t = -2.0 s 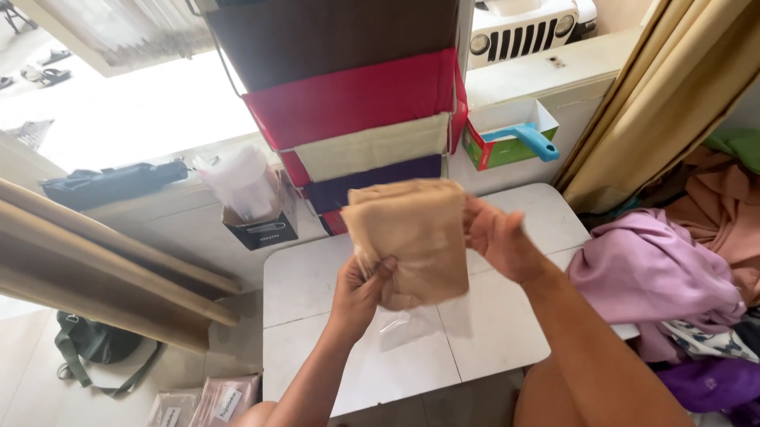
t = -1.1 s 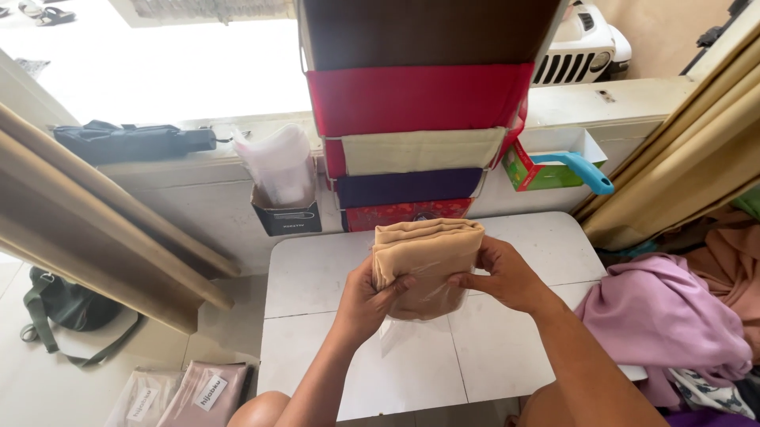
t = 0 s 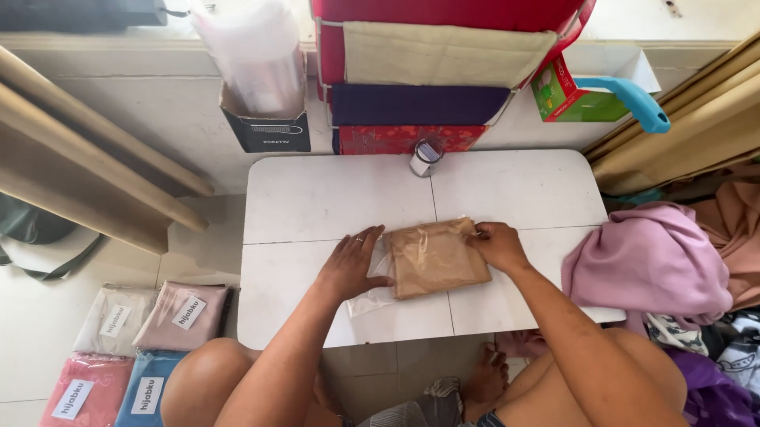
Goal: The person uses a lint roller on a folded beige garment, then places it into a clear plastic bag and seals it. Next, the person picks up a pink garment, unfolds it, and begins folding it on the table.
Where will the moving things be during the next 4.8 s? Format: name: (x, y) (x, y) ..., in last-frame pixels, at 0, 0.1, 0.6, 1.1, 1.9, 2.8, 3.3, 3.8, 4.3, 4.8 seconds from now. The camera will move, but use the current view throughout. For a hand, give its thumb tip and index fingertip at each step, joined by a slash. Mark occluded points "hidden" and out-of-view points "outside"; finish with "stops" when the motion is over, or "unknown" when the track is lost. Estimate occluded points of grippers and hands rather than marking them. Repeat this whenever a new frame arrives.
folded beige garment: (437, 257) (443, 256) (441, 258) (455, 251) (444, 255) (434, 253) (428, 252) (427, 251) (434, 252) (426, 250)
clear plastic bag: (404, 269) (407, 268) (416, 262) (420, 257) (400, 271) (387, 269) (384, 263) (381, 258) stops
left hand: (392, 283)/(381, 228) (395, 276)/(383, 228) (397, 291)/(395, 241) (399, 288)/(392, 239) (396, 270)/(398, 237) (390, 259)/(394, 223) (384, 256)/(390, 219) (385, 256)/(392, 220) (402, 265)/(406, 248) (379, 252)/(383, 238)
right hand: (464, 238)/(469, 234) (468, 237)/(476, 229) (468, 250)/(481, 236) (480, 241)/(494, 225) (443, 225)/(442, 235) (426, 216)/(409, 233) (435, 209)/(403, 224) (427, 212)/(402, 225) (455, 238)/(479, 220) (451, 240)/(465, 227)

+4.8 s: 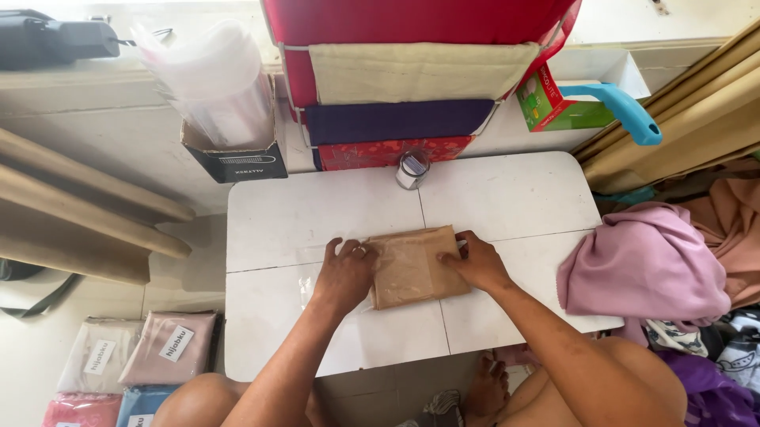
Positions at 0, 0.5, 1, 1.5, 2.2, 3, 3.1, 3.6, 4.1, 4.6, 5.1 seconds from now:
folded beige garment: (417, 268) (419, 268) (419, 256) (429, 278) (412, 256) (413, 273) (410, 277) (406, 303) (369, 306) (387, 281) (416, 258)
clear plastic bag: (370, 275) (366, 279) (382, 306) (408, 315) (404, 301) (410, 307) (409, 301) (408, 294) (374, 289) (395, 273) (402, 261)
left hand: (369, 273)/(372, 258) (397, 286)/(400, 249) (400, 280)/(399, 251) (427, 291)/(422, 278) (411, 278)/(402, 258) (405, 291)/(405, 250) (406, 293)/(407, 255) (403, 286)/(411, 282) (266, 283)/(306, 216) (363, 281)/(339, 225) (334, 244)/(307, 200)
right hand: (441, 258)/(455, 241) (435, 257)/(449, 243) (433, 260)/(425, 226) (430, 266)/(436, 259) (445, 284)/(441, 257) (454, 296)/(442, 265) (453, 293)/(441, 262) (446, 309)/(442, 251) (397, 282)/(388, 275) (419, 270)/(427, 252) (387, 332)/(382, 289)

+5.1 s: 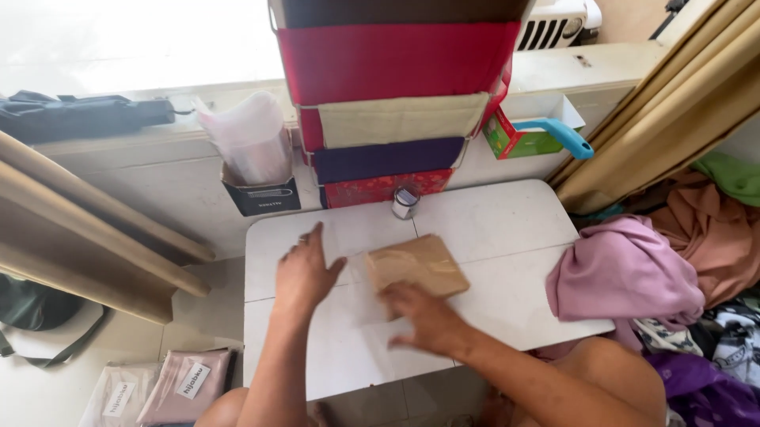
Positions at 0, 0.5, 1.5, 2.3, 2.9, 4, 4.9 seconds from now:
folded beige garment: (416, 273) (403, 292) (373, 295) stops
clear plastic bag: (404, 276) (394, 288) (385, 293) (385, 293) (385, 293) (390, 291) (383, 293)
white hijabku label card: hidden hidden hidden (405, 181) (437, 257) (438, 271) (403, 284)
left hand: (343, 263)/(318, 227) (345, 285)/(338, 259) (375, 308)/(387, 284) (398, 266)/(398, 263) (433, 255)/(434, 249) (370, 296)/(363, 271) (381, 296)/(383, 276)
right hand: (395, 338)/(387, 300) (432, 298)/(430, 278) (424, 195)/(420, 196) (410, 185)/(414, 185) (440, 266)/(436, 248) (430, 273)/(433, 274) (409, 276)/(407, 269)

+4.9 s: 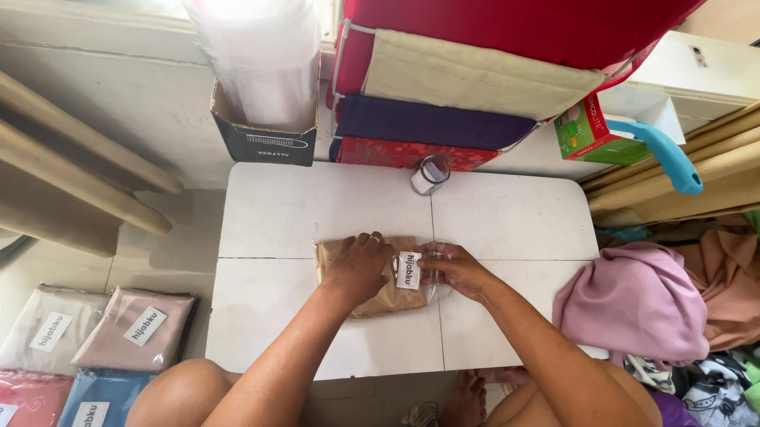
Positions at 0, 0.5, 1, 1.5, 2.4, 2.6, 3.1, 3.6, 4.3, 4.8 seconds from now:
folded beige garment: (372, 276) (372, 276) (372, 276) (358, 286) (423, 272) (420, 285) (416, 281) (422, 283) (429, 298) (424, 285)
clear plastic bag: (384, 275) (376, 272) (379, 272) (369, 278) (432, 259) (426, 277) (420, 269) (422, 268) (430, 284) (425, 286)
white hijabku label card: (408, 270) (393, 268) (392, 270) (380, 275) (426, 281) (424, 289) (422, 283) (425, 290) (432, 307) (428, 288)
left hand: (382, 279)/(387, 256) (370, 269)/(376, 252) (377, 288)/(383, 260) (381, 284)/(363, 246) (411, 261)/(413, 241) (399, 259)/(405, 247) (385, 251)/(390, 249) (386, 260)/(374, 231) (388, 273)/(401, 271) (406, 290)/(395, 276)
right hand: (418, 265)/(415, 254) (404, 263)/(400, 254) (407, 266)/(405, 251) (447, 249)/(454, 260) (468, 268)/(466, 246) (470, 266)/(467, 249) (467, 254)/(459, 245) (467, 254)/(468, 240) (477, 268)/(466, 262) (456, 281)/(458, 263)

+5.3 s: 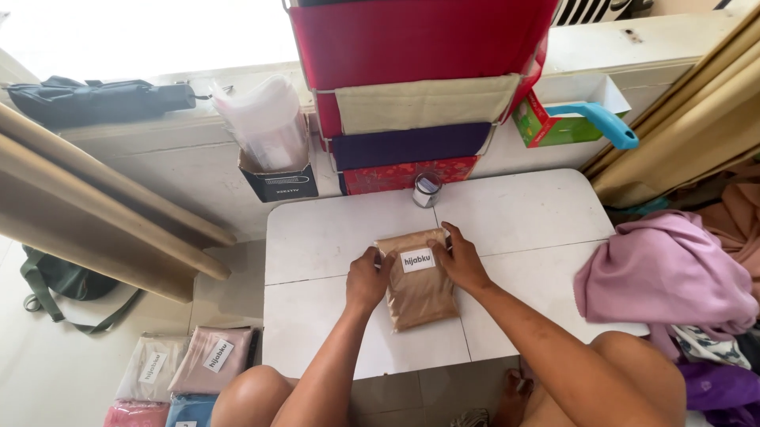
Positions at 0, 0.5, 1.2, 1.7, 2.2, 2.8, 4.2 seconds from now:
folded beige garment: (417, 280) (412, 285) (412, 284) (411, 284) (411, 284) (410, 285) (429, 407)
clear plastic bag: (417, 280) (412, 285) (412, 284) (411, 284) (411, 284) (410, 285) (429, 407)
white hijabku label card: (417, 260) (409, 260) (410, 262) (410, 262) (409, 262) (408, 263) (426, 385)
left hand: (394, 254)/(384, 263) (397, 267)/(387, 235) (410, 288)/(398, 250) (410, 289)/(398, 250) (410, 290)/(398, 250) (409, 290)/(398, 251) outside/(351, 376)
right hand: (436, 243)/(442, 227) (419, 255)/(422, 228) (410, 278)/(413, 244) (410, 277)/(412, 243) (410, 278)/(412, 244) (409, 278)/(412, 245) (458, 320)/(462, 304)

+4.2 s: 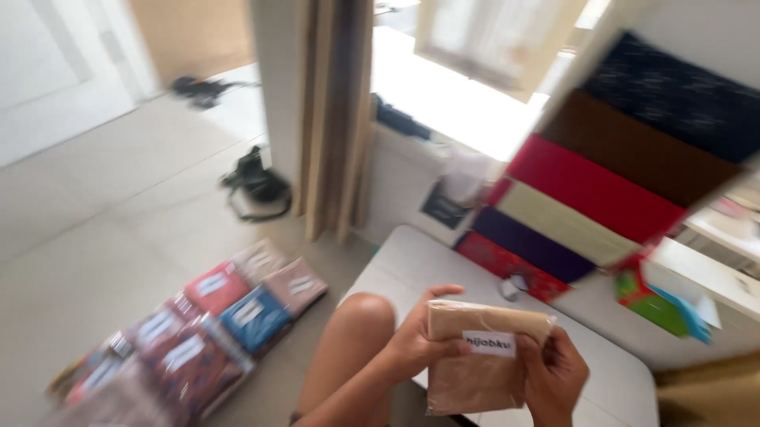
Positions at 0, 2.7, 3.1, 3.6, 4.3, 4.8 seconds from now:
light pink garment: hidden outside (631, 349) (472, 317) (451, 318) (484, 320)
left hand: (468, 348)/(464, 299) (463, 340)/(482, 313) outside/(626, 411) outside/(563, 413) (454, 290)/(458, 292) (454, 282)/(456, 257)
right hand: (524, 333)/(529, 329) outside (627, 371)/(621, 334) outside (648, 398)/(667, 374) (543, 316)/(540, 324)

